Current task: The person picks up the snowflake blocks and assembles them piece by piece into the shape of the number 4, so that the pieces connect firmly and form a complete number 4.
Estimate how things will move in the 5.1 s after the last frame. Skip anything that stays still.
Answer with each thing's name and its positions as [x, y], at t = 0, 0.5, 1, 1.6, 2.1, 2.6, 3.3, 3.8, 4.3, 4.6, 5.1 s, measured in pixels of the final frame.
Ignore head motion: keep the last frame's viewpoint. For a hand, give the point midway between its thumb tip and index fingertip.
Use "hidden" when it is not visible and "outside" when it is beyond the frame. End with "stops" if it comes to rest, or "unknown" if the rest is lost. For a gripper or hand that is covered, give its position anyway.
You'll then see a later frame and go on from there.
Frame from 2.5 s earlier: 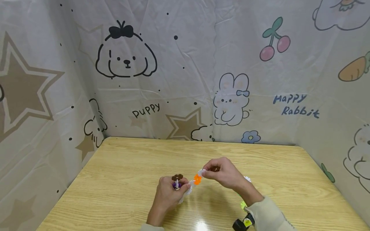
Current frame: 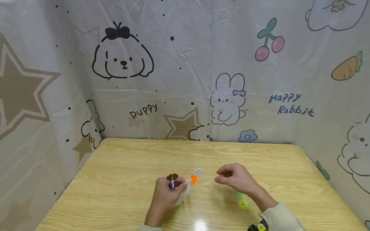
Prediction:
light green snowflake block: [239, 192] [239, 192] [239, 192] [238, 190] [239, 190] [238, 190] [237, 190] [227, 184] [219, 182] [211, 183] [203, 184]
right hand: [214, 175] [223, 177] [231, 182] [237, 187] [237, 189] [237, 189] [235, 190] [225, 185] [217, 183] [210, 184] [203, 185]

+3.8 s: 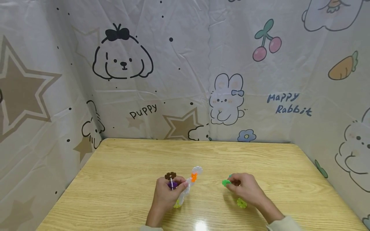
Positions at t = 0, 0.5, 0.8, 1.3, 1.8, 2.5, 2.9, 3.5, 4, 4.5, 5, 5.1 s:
light green snowflake block: [226, 183] [218, 181] [210, 181] [202, 182] [201, 183] [201, 184] [201, 183] [199, 182] stops
right hand: [224, 183] [215, 182] [209, 183] [202, 184] [200, 184] [200, 184] [200, 183] [201, 183] [209, 180] [217, 183] [228, 188] [231, 190]

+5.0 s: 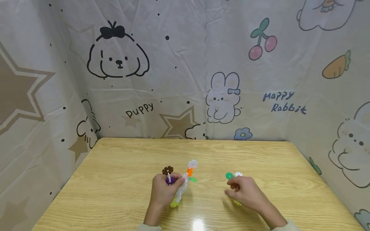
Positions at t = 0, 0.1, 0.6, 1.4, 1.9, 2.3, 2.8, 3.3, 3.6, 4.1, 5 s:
multicolored snowflake block assembly: [180, 184] [180, 183] [179, 183] [179, 183] [181, 184] [182, 185] [183, 186] [185, 187] stops
gray snowflake block: [193, 164] [192, 165] [191, 165] [192, 165] [193, 165] [195, 167] [197, 169] [199, 170] [200, 170] [202, 173] [203, 175]
light green snowflake block: [193, 180] [193, 180] [192, 180] [193, 180] [193, 181] [194, 181] [197, 184] [199, 185] [200, 185] [200, 187] [201, 189]
lime yellow snowflake block: [238, 203] [238, 203] [237, 199] [239, 197] [237, 197] [233, 191] [223, 187] [212, 188] [208, 188] stops
left hand: [184, 177] [184, 177] [183, 177] [184, 178] [184, 178] [186, 179] [187, 181] [188, 182] [189, 182] stops
right hand: [225, 186] [227, 188] [234, 197] [235, 197] [237, 197] [231, 192] [221, 188] [211, 188] [207, 189] [204, 190] [205, 192]

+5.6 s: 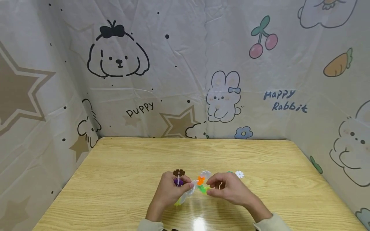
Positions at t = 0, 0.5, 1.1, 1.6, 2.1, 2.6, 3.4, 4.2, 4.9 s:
multicolored snowflake block assembly: [189, 187] [191, 191] [193, 192] [193, 189] [196, 178] [196, 175] [191, 175] [183, 174] [180, 175]
gray snowflake block: [206, 175] [210, 181] [213, 186] [214, 184] [221, 178] [222, 175] [215, 177] [206, 175] [202, 175]
light green snowflake block: [202, 189] [202, 194] [203, 198] [202, 195] [207, 188] [206, 185] [199, 185] [190, 185] [186, 185]
lime yellow snowflake block: [207, 191] [206, 196] [205, 202] [204, 199] [208, 192] [208, 189] [199, 190] [189, 189] [185, 189]
left hand: [192, 183] [194, 187] [196, 188] [194, 182] [186, 179] [187, 182] [196, 179] [187, 176] [183, 177]
right hand: [206, 187] [203, 184] [200, 189] [201, 185] [207, 179] [208, 175] [202, 176] [203, 176] [217, 171]

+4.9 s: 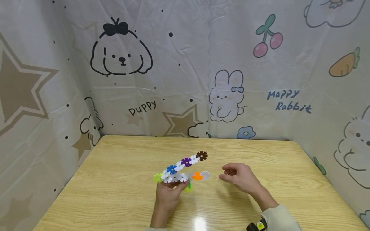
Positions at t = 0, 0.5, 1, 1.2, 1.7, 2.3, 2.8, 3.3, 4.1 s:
multicolored snowflake block assembly: [183, 175] [183, 175] [182, 175] [182, 176] [184, 177] [184, 177] [184, 176] [187, 175] [190, 176]
dark green snowflake block: hidden hidden [231, 174] [231, 173] [232, 174] [233, 175] [230, 170] [222, 166] [207, 166]
left hand: [186, 176] [185, 178] [185, 178] [185, 179] [186, 179] [186, 179] [188, 179] [189, 178] [194, 177]
right hand: [219, 171] [226, 169] [230, 172] [230, 172] [231, 174] [233, 176] [230, 172] [221, 169] [207, 168]

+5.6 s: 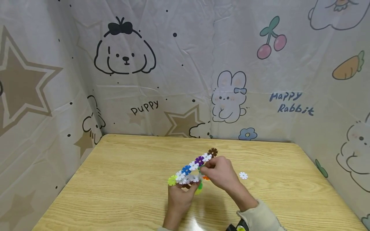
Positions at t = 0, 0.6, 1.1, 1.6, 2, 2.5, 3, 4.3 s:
multicolored snowflake block assembly: [193, 175] [192, 176] [192, 176] [190, 175] [187, 174] [185, 174] [184, 174] [183, 175]
light green snowflake block: [201, 186] [199, 185] [199, 186] [197, 185] [195, 183] [192, 182] [191, 183] [189, 184]
lime yellow snowflake block: [198, 191] [198, 190] [197, 191] [195, 190] [193, 189] [191, 187] [190, 187] [188, 188]
dark green snowflake block: [201, 169] [200, 169] [200, 170] [199, 170] [196, 169] [193, 168] [192, 168] [191, 170]
left hand: [197, 175] [196, 175] [195, 175] [195, 177] [192, 175] [188, 173] [187, 173] [185, 175]
right hand: [200, 169] [203, 172] [203, 173] [201, 174] [203, 171] [213, 171] [221, 170] [237, 170]

